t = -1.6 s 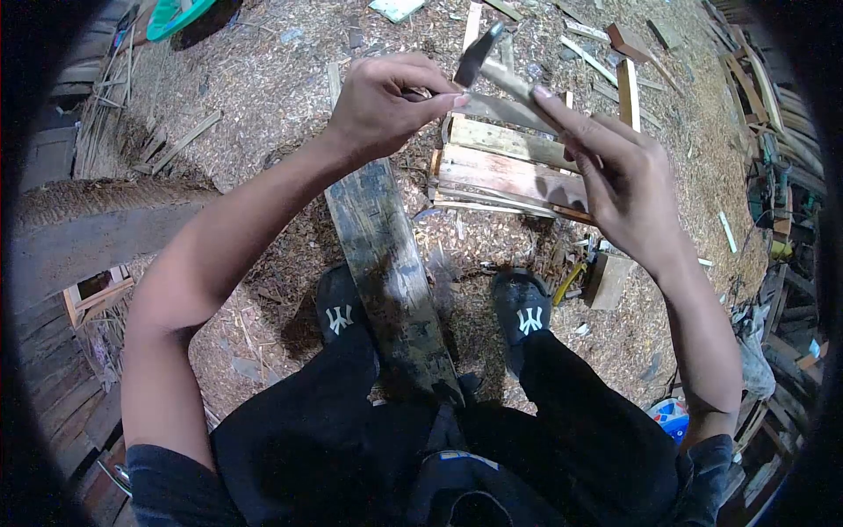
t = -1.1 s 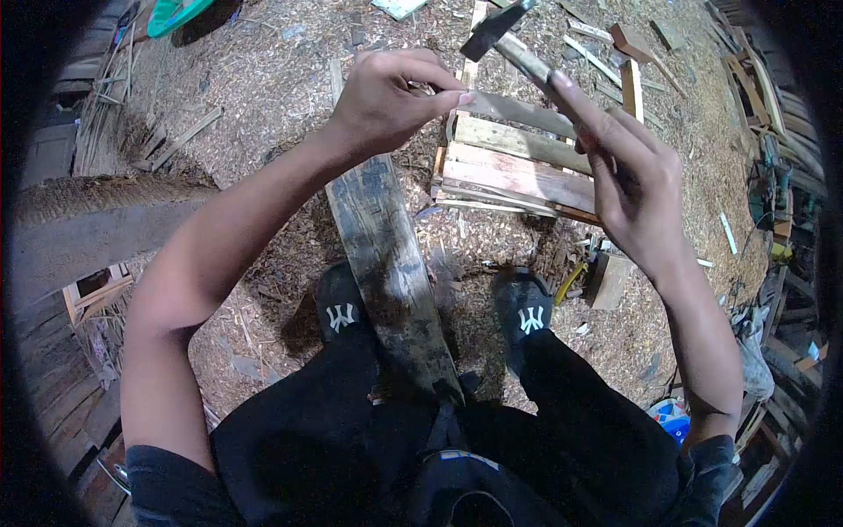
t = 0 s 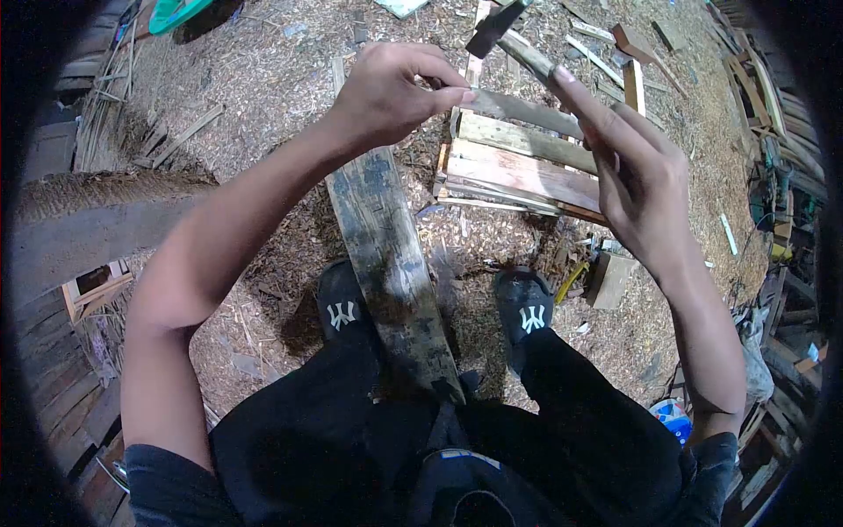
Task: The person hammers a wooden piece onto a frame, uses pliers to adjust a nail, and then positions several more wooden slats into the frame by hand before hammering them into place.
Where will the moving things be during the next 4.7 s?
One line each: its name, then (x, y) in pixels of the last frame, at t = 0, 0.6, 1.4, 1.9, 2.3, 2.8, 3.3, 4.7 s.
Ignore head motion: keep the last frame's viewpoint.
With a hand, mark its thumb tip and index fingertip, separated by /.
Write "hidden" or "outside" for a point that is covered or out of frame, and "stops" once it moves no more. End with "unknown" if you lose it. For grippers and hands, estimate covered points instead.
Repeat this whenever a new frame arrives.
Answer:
hammer with wooden handle: (529, 55) (539, 79) (536, 74) (529, 79) stops
right hand: (598, 142)/(556, 81) (586, 138)/(564, 97) (577, 131)/(574, 99) (567, 129)/(574, 116) (563, 127)/(571, 112) (564, 127)/(571, 115) (564, 128)/(569, 115) (583, 145)/(566, 86)

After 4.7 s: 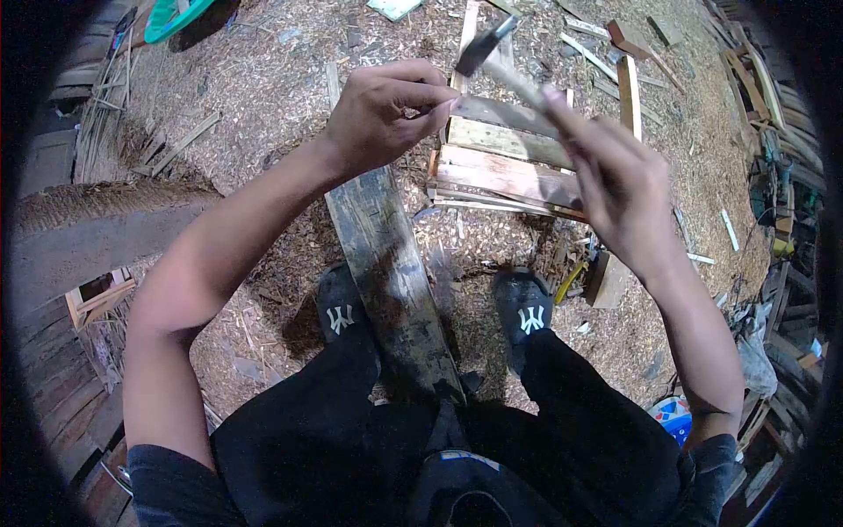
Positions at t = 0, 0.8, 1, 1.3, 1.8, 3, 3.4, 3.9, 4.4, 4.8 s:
hammer with wooden handle: (511, 78) (518, 69) (506, 86) (507, 80) (506, 85) (502, 94) (521, 64) (538, 76) (531, 82) (530, 67)
left hand: (451, 108)/(452, 102) (452, 109)/(454, 104) (452, 110)/(452, 104) (454, 110)/(453, 108) (453, 110)/(452, 104) (449, 109)/(445, 97) (448, 110)/(451, 98) (453, 122)/(451, 104) (487, 176)/(451, 92) (470, 169)/(447, 97)
right hand: (573, 145)/(553, 86) (577, 144)/(544, 94) (575, 153)/(542, 102) (574, 154)/(538, 102) (566, 154)/(532, 102) (570, 156)/(538, 104) (583, 141)/(549, 86) (579, 139)/(562, 90) (569, 144)/(560, 94) (553, 134)/(567, 110)

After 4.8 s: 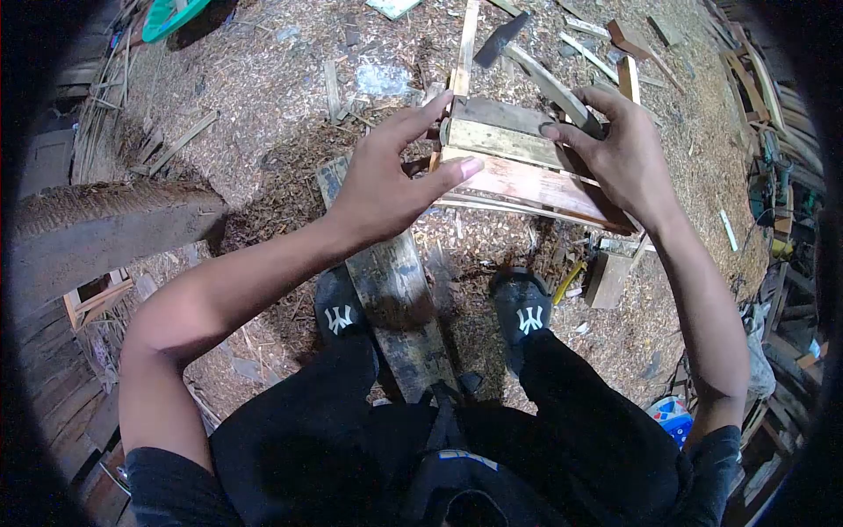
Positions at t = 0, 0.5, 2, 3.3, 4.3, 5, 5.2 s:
hammer with wooden handle: (531, 67) (531, 68) (528, 69) (538, 82) (526, 82) (520, 66) (507, 82)
left hand: (470, 170)/(447, 97) (472, 175)/(449, 100) (474, 181)/(456, 104) (444, 210)/(469, 110) (435, 194)/(463, 111) stops
right hand: (554, 135)/(568, 110) (550, 124)/(570, 123) (549, 119)/(572, 120) (595, 144)/(577, 102) (594, 141)/(567, 97) (590, 123)/(560, 72) (581, 130)/(548, 83)

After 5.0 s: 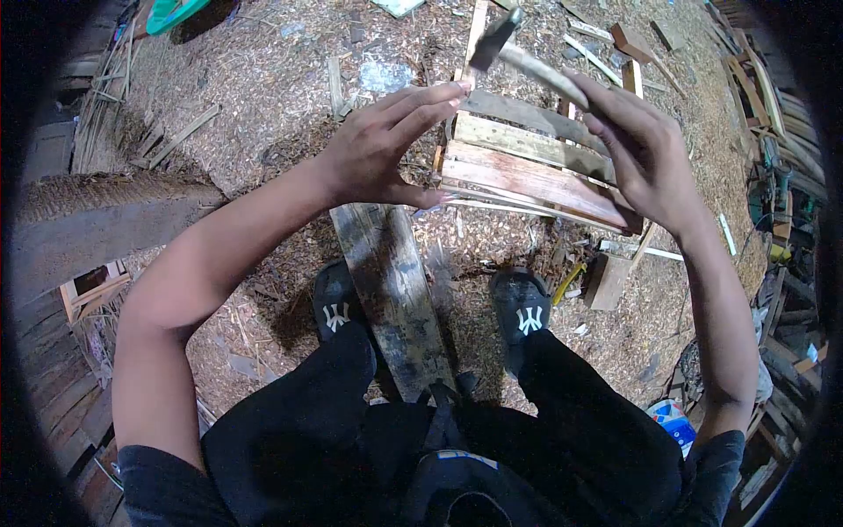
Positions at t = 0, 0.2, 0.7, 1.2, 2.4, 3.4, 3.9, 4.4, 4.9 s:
hammer with wooden handle: (527, 65) (513, 80) (534, 63) (540, 45) (535, 65) (576, 39) (548, 48) (530, 65) (524, 84)
left hand: (442, 190)/(467, 103) (443, 190)/(465, 104) (445, 193)/(464, 108) (443, 198)/(464, 109) (441, 193)/(462, 109) (444, 198)/(461, 113) stops
right hand: (595, 122)/(567, 71) (586, 130)/(554, 82) (605, 124)/(585, 63) (594, 130)/(571, 73) (584, 142)/(564, 86) (602, 124)/(602, 64) (597, 127)/(589, 69) (590, 133)/(571, 85) (583, 154)/(560, 115)

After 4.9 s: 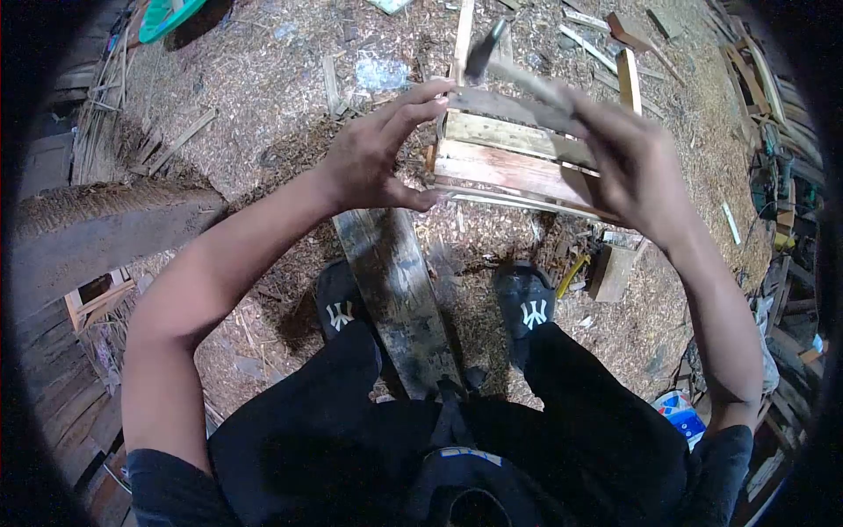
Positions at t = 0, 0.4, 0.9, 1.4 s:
hammer with wooden handle: (519, 75) (520, 68) (505, 103) (507, 100)
right hand: (582, 145)/(557, 106) (587, 143)/(560, 99) (584, 133)/(561, 77) (573, 153)/(549, 104)

